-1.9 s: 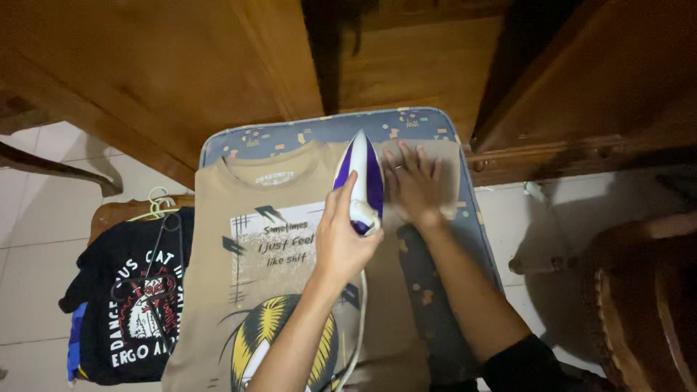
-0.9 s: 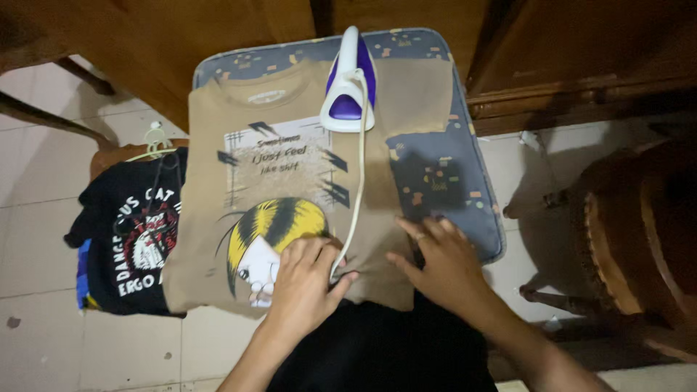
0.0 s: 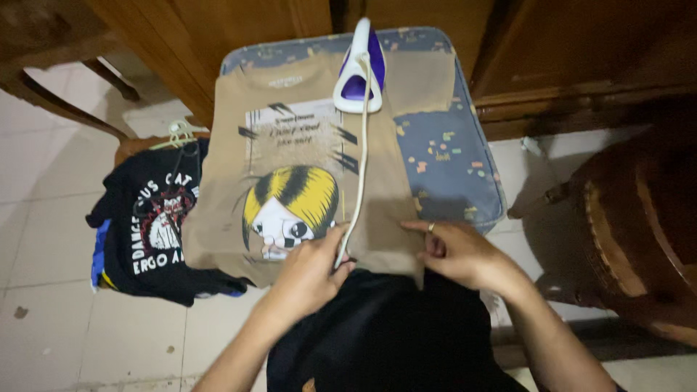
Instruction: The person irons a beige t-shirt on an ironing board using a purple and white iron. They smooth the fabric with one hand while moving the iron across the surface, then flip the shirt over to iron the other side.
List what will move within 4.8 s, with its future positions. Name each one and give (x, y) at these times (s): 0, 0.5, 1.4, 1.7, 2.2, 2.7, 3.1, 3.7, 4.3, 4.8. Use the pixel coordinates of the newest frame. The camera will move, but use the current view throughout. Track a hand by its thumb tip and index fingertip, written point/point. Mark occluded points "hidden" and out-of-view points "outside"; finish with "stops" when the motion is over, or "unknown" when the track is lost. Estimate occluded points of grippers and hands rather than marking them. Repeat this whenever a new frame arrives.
purple and white iron: (359, 70) (359, 70) (348, 72) (348, 57) (349, 62) (359, 67) (362, 60) (361, 63) (327, 62) (310, 67)
left hand: (349, 262)/(348, 227) (347, 238)/(338, 192) (365, 125)/(346, 79) (368, 113)/(344, 66) (368, 125)/(346, 74) (387, 126)/(361, 73) (384, 120)/(365, 63) (380, 122)/(359, 64) (349, 112)/(319, 63) (336, 114)/(304, 69)
right hand: (421, 258)/(405, 225) (385, 253)/(375, 188) (387, 100)/(382, 83) (383, 102)/(380, 81) (384, 100)/(385, 78) (401, 102)/(395, 76) (398, 101)/(392, 80) (391, 100)/(392, 93) (390, 103)/(385, 84) (379, 102)/(386, 83)

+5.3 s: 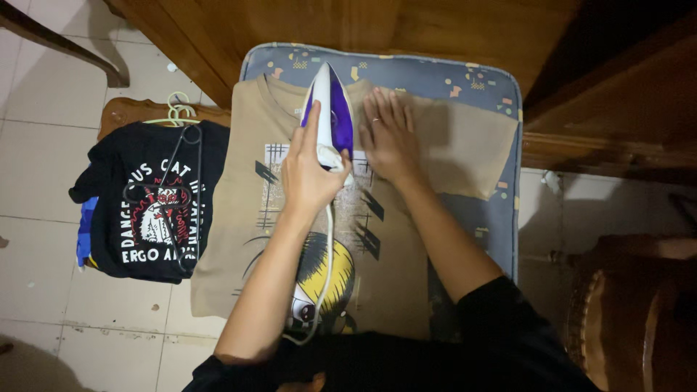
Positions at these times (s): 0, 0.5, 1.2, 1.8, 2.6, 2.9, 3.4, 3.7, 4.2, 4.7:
purple and white iron: (328, 118) (324, 115) (320, 107) (356, 116) (304, 116) (315, 119) (355, 112) (332, 132) (331, 124) (323, 131)
left hand: (344, 154)/(313, 99) (335, 149)/(306, 93) (336, 139)/(305, 85) (368, 154)/(346, 97) (311, 151)/(282, 95) (326, 155)/(297, 99) (364, 152)/(343, 93) (342, 169)/(316, 114) (345, 159)/(316, 103) (335, 160)/(308, 103)
right hand: (362, 127)/(369, 96) (360, 125)/(369, 93) (357, 127)/(367, 92) (381, 114)/(378, 94) (368, 127)/(370, 100) (370, 124)/(375, 95) (380, 116)/(379, 93) (370, 126)/(368, 100) stops

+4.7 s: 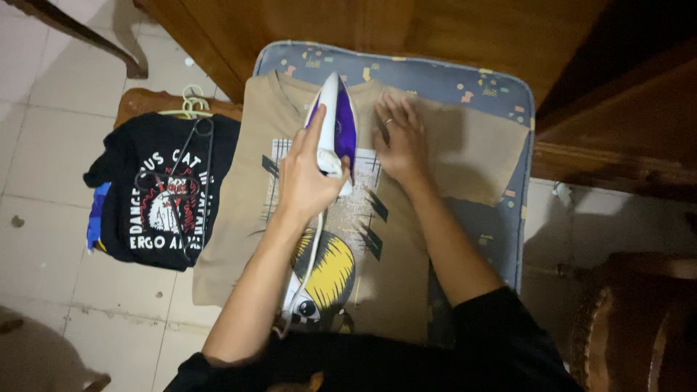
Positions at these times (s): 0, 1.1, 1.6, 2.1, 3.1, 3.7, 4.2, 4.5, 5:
purple and white iron: (332, 130) (311, 112) (317, 117) (347, 123) (359, 125) (363, 131) (384, 143) (391, 136) (421, 135)
left hand: (343, 159)/(319, 102) (315, 142)/(292, 83) (317, 148)/(296, 89) (373, 175)/(340, 109) (316, 112)/(312, 84) (322, 117)/(307, 81) (339, 116)/(333, 84) (357, 117)/(364, 84) (368, 119)/(375, 83)
right hand: (375, 129)/(379, 100) (377, 131)/(380, 103) (374, 130)/(377, 103) (379, 124)/(380, 100) (360, 179)/(387, 132) (349, 167)/(382, 111) (370, 176)/(405, 124) (378, 171)/(415, 116) (406, 165)/(451, 112)

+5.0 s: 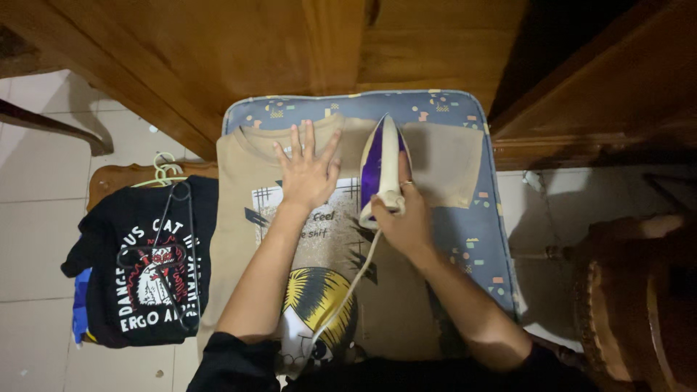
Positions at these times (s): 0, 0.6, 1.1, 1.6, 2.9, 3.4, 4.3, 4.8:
purple and white iron: (384, 169) (395, 167) (378, 172) (363, 165) (312, 161) (310, 160) (288, 163) (292, 165)
left hand: (336, 161)/(337, 130) (349, 147)/(344, 113) (327, 163)/(318, 135) (324, 165)/(317, 135) (279, 167)/(265, 141) (272, 164)/(260, 140) stops
right hand: (377, 196)/(405, 146) (386, 195)/(416, 147) (376, 205)/(402, 158) (364, 199)/(384, 150) (311, 197)/(325, 146) (305, 191)/(321, 143) (283, 197)/(296, 146) (281, 200)/(299, 148)

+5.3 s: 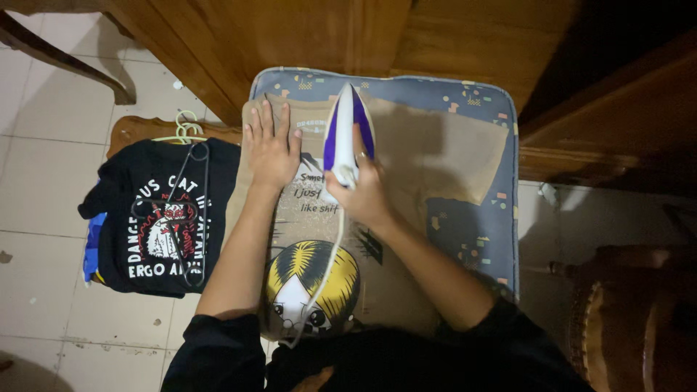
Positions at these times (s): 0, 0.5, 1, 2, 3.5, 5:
purple and white iron: (348, 138) (368, 139) (377, 137) (411, 153) (404, 133) (339, 134)
left hand: (298, 132)/(285, 104) (298, 131)/(286, 103) (294, 129)/(284, 100) (378, 147)/(375, 123) (412, 161)/(407, 117) (347, 160)/(325, 116)
right hand: (329, 177)/(358, 124) (355, 180)/(390, 128) (365, 171)/(398, 124) (408, 180)/(431, 131) (420, 145)/(429, 124) (396, 136)/(402, 111)

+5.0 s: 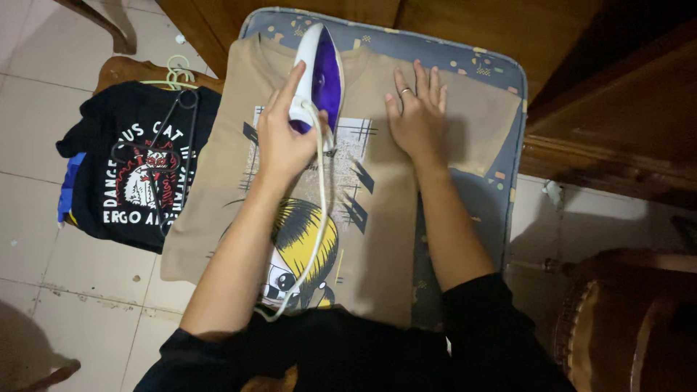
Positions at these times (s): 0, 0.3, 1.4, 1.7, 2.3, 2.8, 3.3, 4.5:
purple and white iron: (317, 84) (315, 92) (309, 86) (337, 82) (300, 75) (372, 91) (363, 83) (359, 86)
left hand: (324, 115)/(301, 61) (322, 125)/(300, 72) (318, 125)/(293, 68) (344, 112)/(328, 57) (307, 103)/(284, 46) (372, 134)/(370, 76) (366, 125)/(360, 68) (249, 125)/(246, 119)
right hand: (389, 98)/(398, 71) (389, 99)/(399, 71) (390, 98)/(399, 69) (387, 98)/(398, 70) (386, 99)/(397, 70) (412, 94)/(414, 69) (395, 100)/(395, 75) (516, 131)/(509, 125)

